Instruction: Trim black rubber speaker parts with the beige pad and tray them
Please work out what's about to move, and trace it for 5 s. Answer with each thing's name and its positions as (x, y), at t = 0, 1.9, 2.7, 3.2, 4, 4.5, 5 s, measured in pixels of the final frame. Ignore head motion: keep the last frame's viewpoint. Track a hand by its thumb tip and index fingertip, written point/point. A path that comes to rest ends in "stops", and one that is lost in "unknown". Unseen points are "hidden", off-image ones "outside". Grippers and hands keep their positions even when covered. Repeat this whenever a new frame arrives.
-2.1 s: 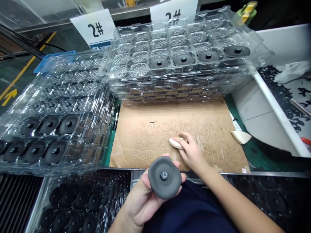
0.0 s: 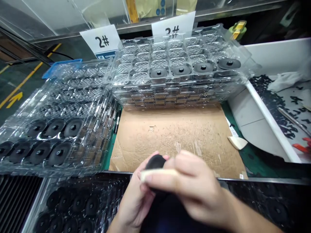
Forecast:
black rubber speaker part: (155, 170) (152, 176) (159, 186) (155, 183) (144, 164) (157, 174) (161, 174)
beige wedge-shaped pad: (158, 175) (156, 163) (163, 165) (143, 171) (148, 181) (145, 153) (208, 158)
left hand: (151, 171)/(156, 155) (146, 171)/(151, 152) (151, 189)/(163, 163) (144, 182)/(154, 154) (144, 177)/(143, 149) (146, 190)/(159, 155) (150, 194)/(159, 152)
right hand: (178, 187)/(155, 188) (169, 168)/(150, 168) (164, 180)/(148, 176) (161, 177)/(143, 174) (147, 182)/(131, 173) (147, 173)/(133, 157) (206, 161)/(200, 144)

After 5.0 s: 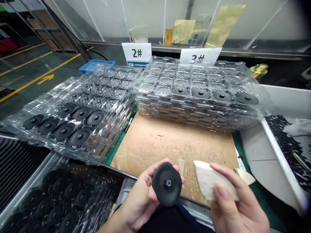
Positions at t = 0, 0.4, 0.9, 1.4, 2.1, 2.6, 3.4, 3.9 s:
black rubber speaker part: (167, 184) (164, 171) (166, 177) (160, 185) (138, 163) (145, 152) (157, 85) (162, 89)
beige wedge-shaped pad: (214, 181) (162, 185) (182, 171) (158, 169) (162, 157) hidden hidden (166, 153)
left hand: (161, 197)/(169, 161) (157, 187)/(165, 155) (156, 186)/(166, 156) (154, 178)/(170, 168) (120, 152)/(141, 143) (145, 161)/(134, 129) (158, 75)/(158, 80) (135, 118)/(139, 108)
right hand: (213, 183)/(210, 165) (175, 203)/(164, 185) (190, 185)/(177, 165) (170, 171)/(155, 164) (162, 156)/(158, 150) (153, 153)/(146, 143) (170, 120)/(169, 130) (167, 122)/(167, 126)

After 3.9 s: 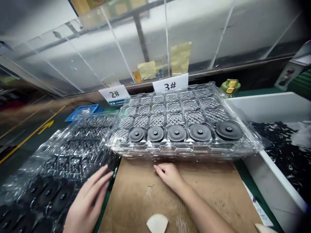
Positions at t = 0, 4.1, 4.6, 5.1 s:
left hand: (107, 190)/(110, 174) outside outside outside
right hand: (154, 168)/(156, 172) outside unknown

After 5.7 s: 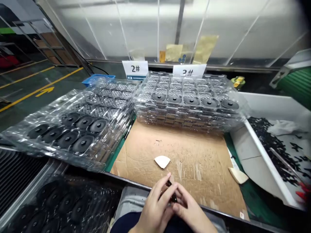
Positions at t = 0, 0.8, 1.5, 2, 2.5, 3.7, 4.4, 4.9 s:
beige wedge-shaped pad: (162, 161) (157, 166) (152, 166) (182, 171) (170, 187) (175, 158) (176, 165) (169, 171)
black rubber speaker part: (172, 192) (143, 165) (155, 169) (163, 177) (177, 220) (156, 174) (162, 181) (160, 186)
left hand: (173, 208)/(176, 186) (134, 161)/(139, 151) (154, 167)/(155, 154) (166, 175)/(166, 158) (174, 182)/(185, 185) (148, 167)/(157, 158) (155, 176)/(164, 157) (153, 174)/(164, 161)
right hand: (175, 207)/(165, 183) (160, 167)/(157, 159) (162, 174)/(153, 159) (188, 182)/(176, 167) (185, 188)/(173, 189) (175, 164)/(170, 154) (184, 181)/(173, 166) (178, 172)/(170, 166)

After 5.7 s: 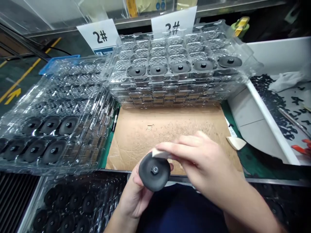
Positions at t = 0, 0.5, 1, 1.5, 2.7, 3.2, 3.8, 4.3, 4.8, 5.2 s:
beige wedge-shaped pad: (162, 153) (144, 144) (169, 142) (132, 175) (172, 147) stops
black rubber speaker part: (155, 171) (145, 158) (140, 159) (138, 164) (149, 169) (141, 173) outside outside (177, 193) (191, 170)
left hand: (148, 170)/(158, 153) (135, 166)/(141, 147) (128, 166)/(135, 146) (134, 169)/(140, 148) (133, 176)/(147, 151) (121, 178)/(139, 156) outside outside/(152, 183) (186, 220)/(164, 154) (191, 188)/(180, 142)
right hand: (165, 158)/(147, 157) (155, 148)/(140, 142) (167, 148)/(161, 132) (141, 179)/(127, 167) (176, 157)/(165, 143) (173, 150)/(168, 139) (194, 201)/(183, 187) outside (187, 204)/(183, 199) (211, 176)/(207, 173)

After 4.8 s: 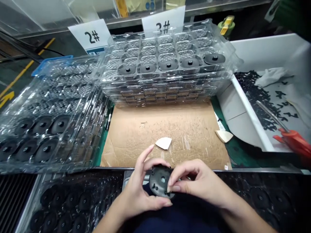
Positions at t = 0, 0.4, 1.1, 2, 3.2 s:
black rubber speaker part: (162, 181) (177, 160) (202, 162) (191, 171) (180, 162)
left hand: (170, 204)/(152, 147) (178, 178)/(167, 136) (208, 187)/(189, 133) (201, 203)/(185, 139) (184, 177)/(186, 151)
right hand: (171, 190)/(168, 186) (195, 165)/(191, 163) (215, 174)/(213, 164) (202, 183)/(197, 178) (194, 170)/(195, 171)

